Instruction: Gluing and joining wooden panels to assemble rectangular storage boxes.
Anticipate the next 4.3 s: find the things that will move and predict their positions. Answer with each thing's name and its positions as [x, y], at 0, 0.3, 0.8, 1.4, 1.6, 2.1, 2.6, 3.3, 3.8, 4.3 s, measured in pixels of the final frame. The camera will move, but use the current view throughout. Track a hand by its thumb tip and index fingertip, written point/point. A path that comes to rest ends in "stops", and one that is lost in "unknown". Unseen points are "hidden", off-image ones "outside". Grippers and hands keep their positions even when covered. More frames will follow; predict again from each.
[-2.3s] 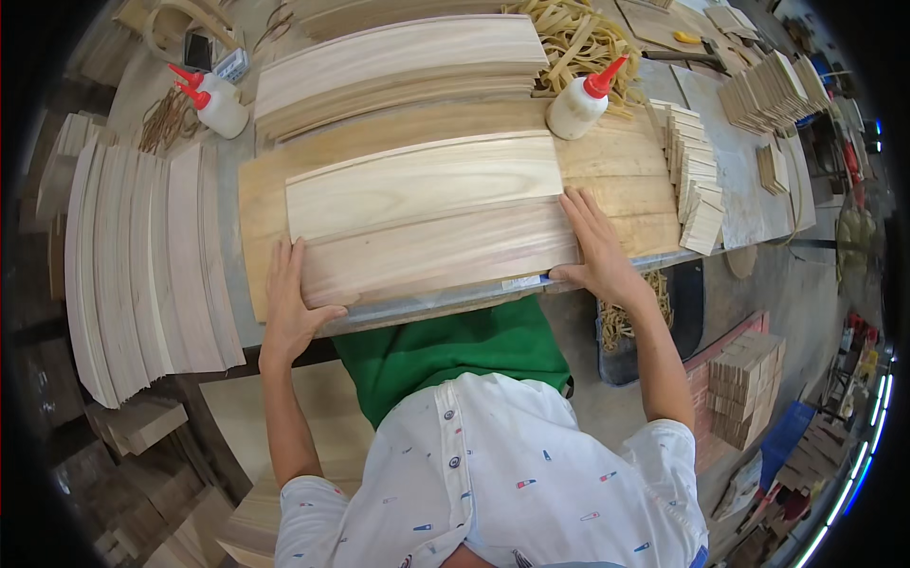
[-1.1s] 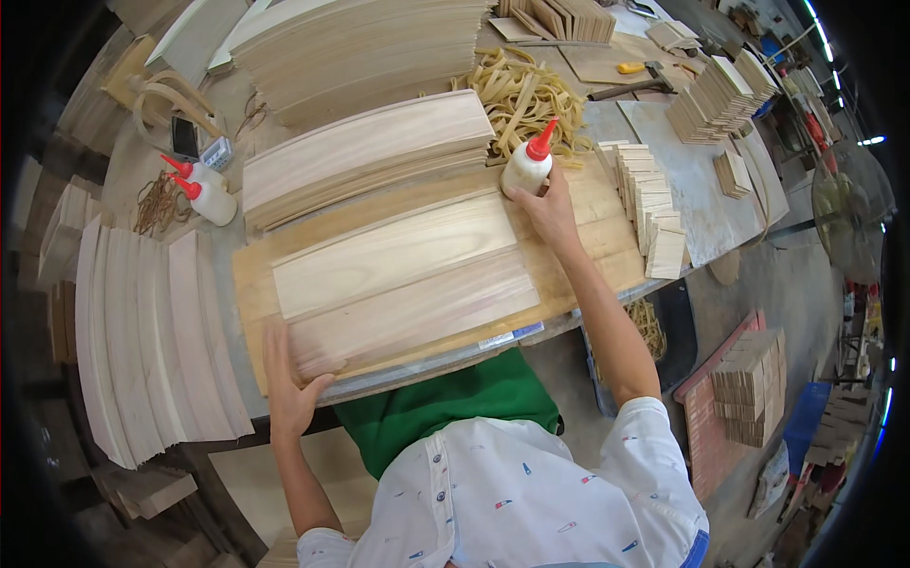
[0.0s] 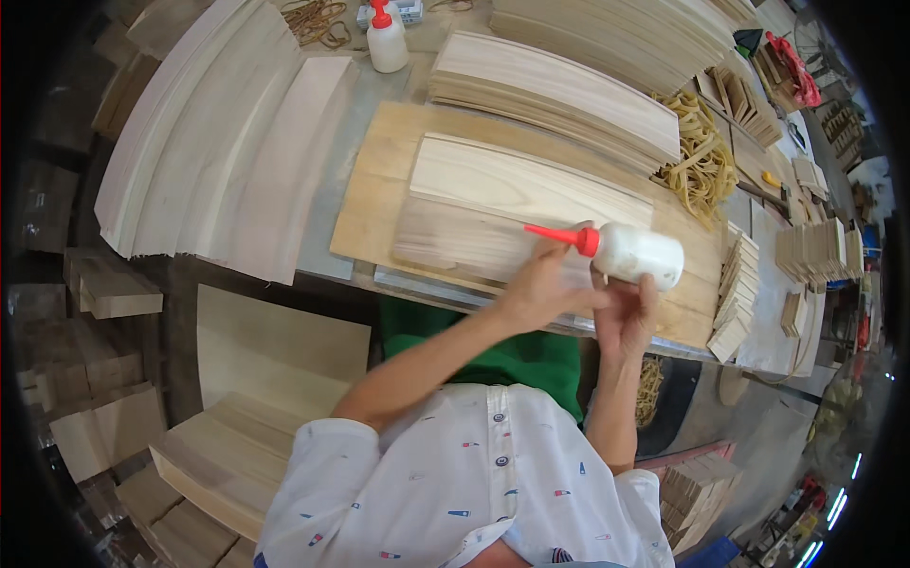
white glue bottle with red nozzle: [628, 253] [629, 175] [510, 106] [497, 107] [494, 107] [521, 112] [624, 156] [712, 209] [699, 221] [498, 165]
left hand: [598, 293]/[585, 231] [458, 275]/[473, 193] [460, 278]/[473, 195] unknown
right hand: [647, 281]/[640, 244] [646, 190]/[645, 162] [512, 114]/[534, 90] [495, 115]/[518, 92] [490, 116]/[514, 90] [518, 121]/[540, 95] [619, 167]/[639, 140] [707, 216]/[724, 198] [710, 227]/[707, 211] [499, 176]/[521, 145]

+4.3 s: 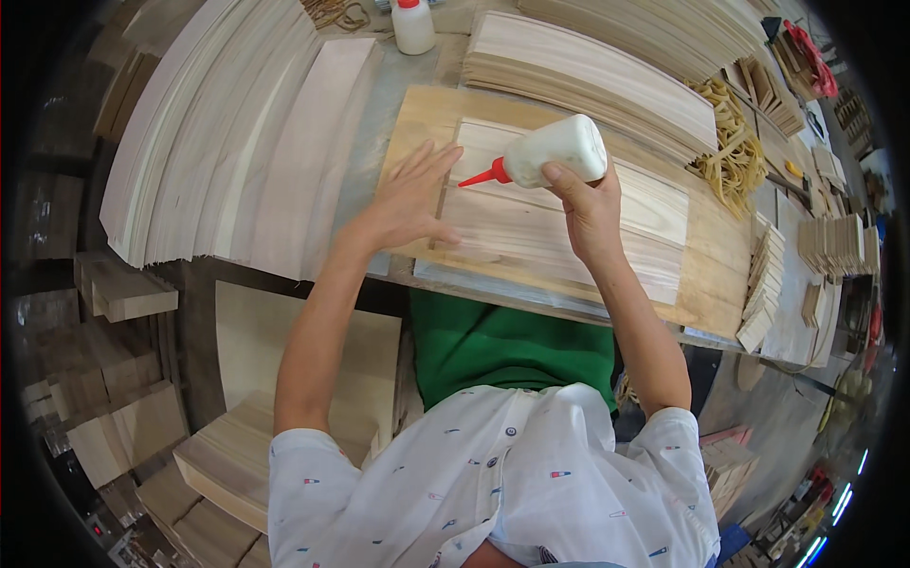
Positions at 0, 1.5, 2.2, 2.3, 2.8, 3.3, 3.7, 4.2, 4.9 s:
white glue bottle with red nozzle: [549, 155] [717, 245] [756, 272] [755, 280] [732, 240] [728, 236] [730, 251] [729, 268] [724, 298]
left hand: [454, 241]/[457, 150] [438, 238]/[452, 154] [450, 243]/[478, 158] [480, 254]/[515, 172] [531, 282]/[569, 207] unknown
right hand: [549, 167]/[567, 133] [713, 257]/[733, 227] [758, 282]/[766, 262] [762, 289]/[765, 272] [740, 246]/[739, 239] [736, 238]/[737, 234] [736, 256]/[741, 249] [736, 272]/[740, 264] [732, 306]/[735, 294]

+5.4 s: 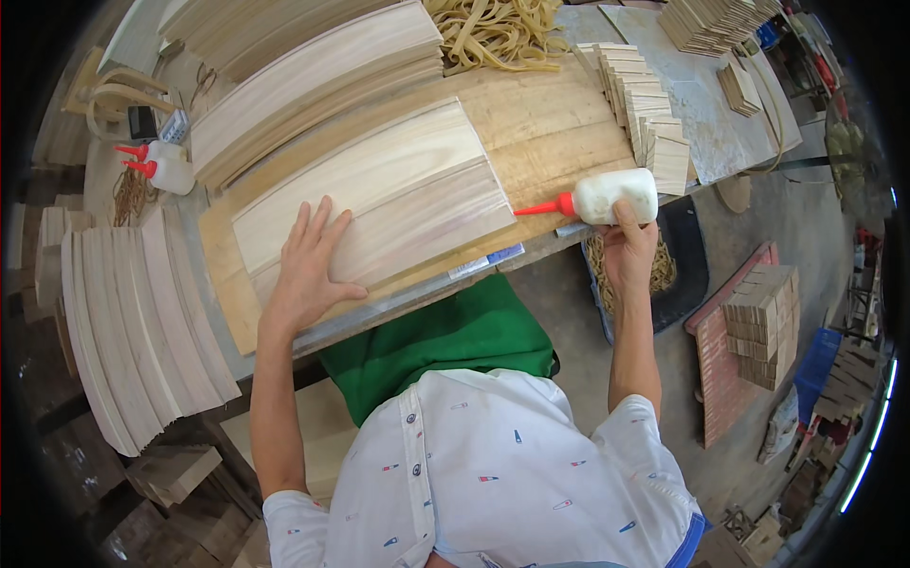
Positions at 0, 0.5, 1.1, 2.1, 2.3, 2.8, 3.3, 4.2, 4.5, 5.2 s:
white glue bottle with red nozzle: [609, 197] [598, 160] [217, 261] [207, 240] [203, 226] [198, 187] [219, 153] [574, 100] [520, 112] [539, 103]
left hand: [357, 299]/[345, 214] [379, 289]/[353, 208] [404, 270]/[366, 199] stops
right hand: [621, 201]/[622, 183] [611, 168]/[601, 136] [229, 261]/[218, 223] [218, 243]/[205, 204] [213, 230]/[201, 190] [207, 188]/[199, 151] [224, 151]/[225, 116] [570, 116]/[565, 94] [497, 120]/[476, 96] [467, 219]/[448, 191]

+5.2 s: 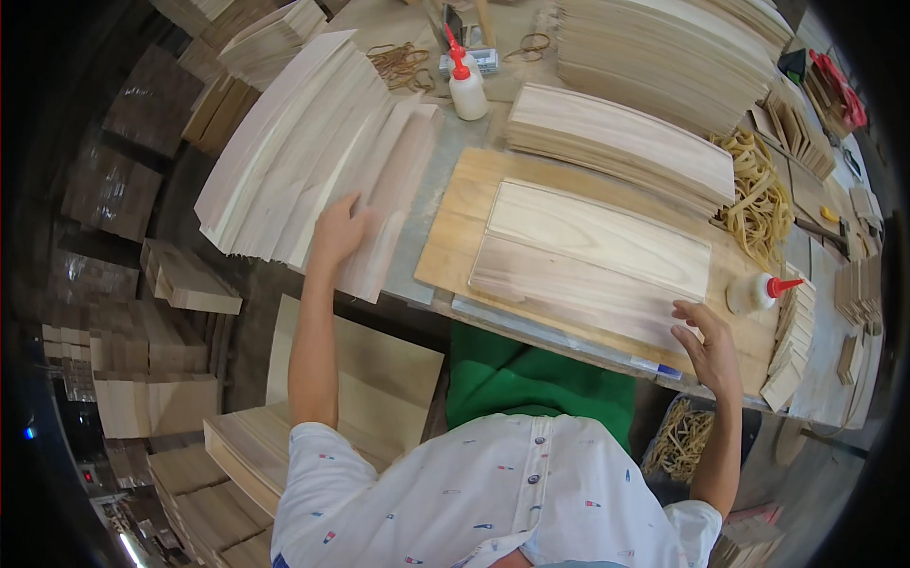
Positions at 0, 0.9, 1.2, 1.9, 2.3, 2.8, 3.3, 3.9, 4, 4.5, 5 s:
long thin wooden sheet: [375, 199] [609, 263] [610, 267] [613, 262] [619, 264] [619, 272] [609, 267] stops
small square wooden end piece: [781, 386] [781, 386] [781, 386] [781, 386] [781, 386] [779, 386] [775, 386] [723, 330] [722, 329] stops
left hand: [365, 212]/[351, 193] [563, 241]/[573, 234] [566, 240]/[575, 233] [578, 251]/[595, 235] [574, 249]/[591, 235] [565, 242]/[579, 232] [561, 242]/[579, 230] [566, 246]/[584, 233] [566, 246]/[584, 233] [565, 246]/[583, 232] [563, 254]/[580, 223]
right hand: [678, 331]/[680, 304] [721, 298]/[721, 288] [721, 297]/[722, 286] [732, 301]/[732, 294] [731, 302]/[730, 295] [783, 394]/[801, 402] [772, 405]/[779, 397] [719, 354]/[736, 342] [718, 352]/[736, 340] [703, 347]/[725, 331] [768, 370]/[807, 366]

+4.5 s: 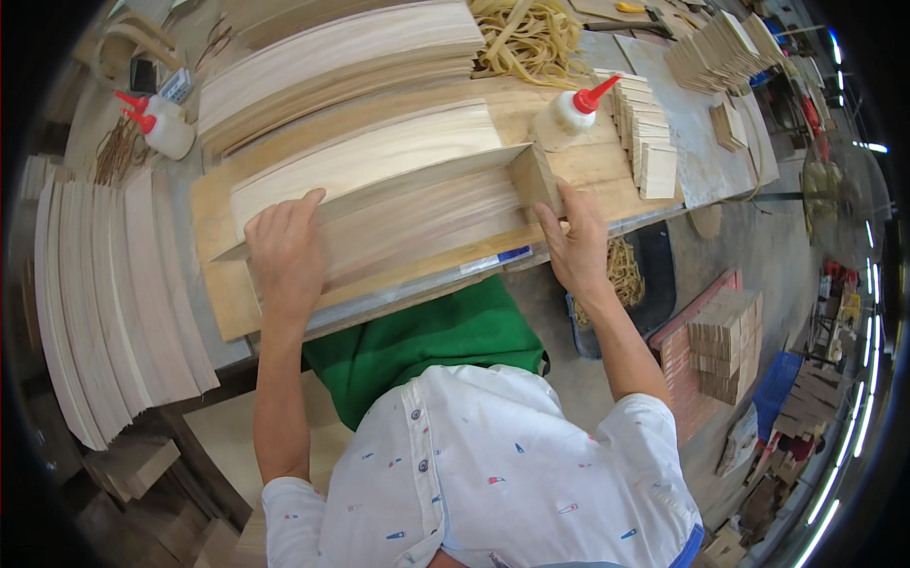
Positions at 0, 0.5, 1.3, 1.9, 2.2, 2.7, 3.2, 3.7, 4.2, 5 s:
long pale grooved wooden panel: [361, 153] [361, 153] [361, 153] [361, 153] [361, 153] [361, 153] [361, 153] [376, 154] [332, 72] [239, 135]
small square wooden end piece: [658, 173] [658, 170] [487, 251] [224, 304] [229, 293] [236, 290] [234, 297] stops
left hand: [310, 217]/[317, 191] [311, 228]/[304, 187] [491, 293]/[480, 242] [235, 323]/[226, 313] [241, 305]/[232, 296] [256, 305]/[230, 285] [240, 238]/[214, 186] [300, 204]/[295, 150] [197, 145]/[192, 127] [352, 382]/[339, 343]
right hand: [536, 209]/[552, 178] [636, 181]/[680, 155] [459, 329]/[496, 219] [573, 190]/[573, 158] [564, 193]/[562, 165] [563, 192]/[560, 165] [605, 186]/[605, 155] [628, 219]/[634, 193] [585, 217]/[576, 185] [500, 293]/[463, 143]

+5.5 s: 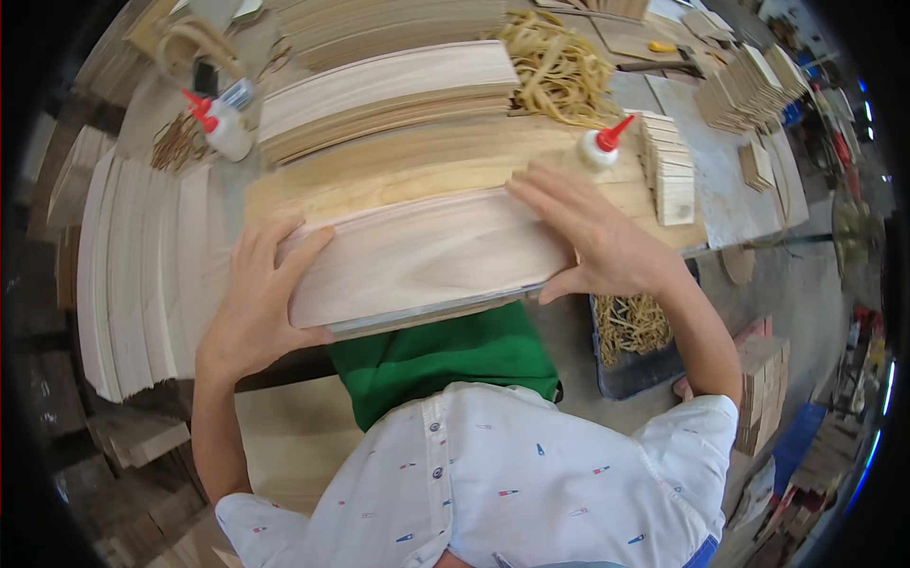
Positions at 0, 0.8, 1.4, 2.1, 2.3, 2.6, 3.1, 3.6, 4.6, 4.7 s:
long pale grooved wooden panel: [429, 256] [463, 235] [463, 232] [433, 236] [399, 241] [402, 240] [437, 236] [401, 255] [417, 247] [419, 246]
left hand: [319, 341]/[322, 235] [353, 319]/[358, 220] [353, 318]/[360, 220] [276, 348]/[245, 241] [283, 345]/[265, 239] [283, 331]/[272, 238] [284, 343]/[254, 239] [286, 339]/[262, 243] [257, 290]/[251, 269] [256, 289]/[250, 267]
right hand: [553, 290]/[524, 175] [579, 270]/[564, 163] [571, 269]/[556, 170] [582, 271]/[571, 169] [584, 271]/[575, 166] [585, 271]/[576, 168] [583, 272]/[575, 169] [588, 268]/[572, 170] [564, 206]/[566, 178] [563, 206]/[565, 178]

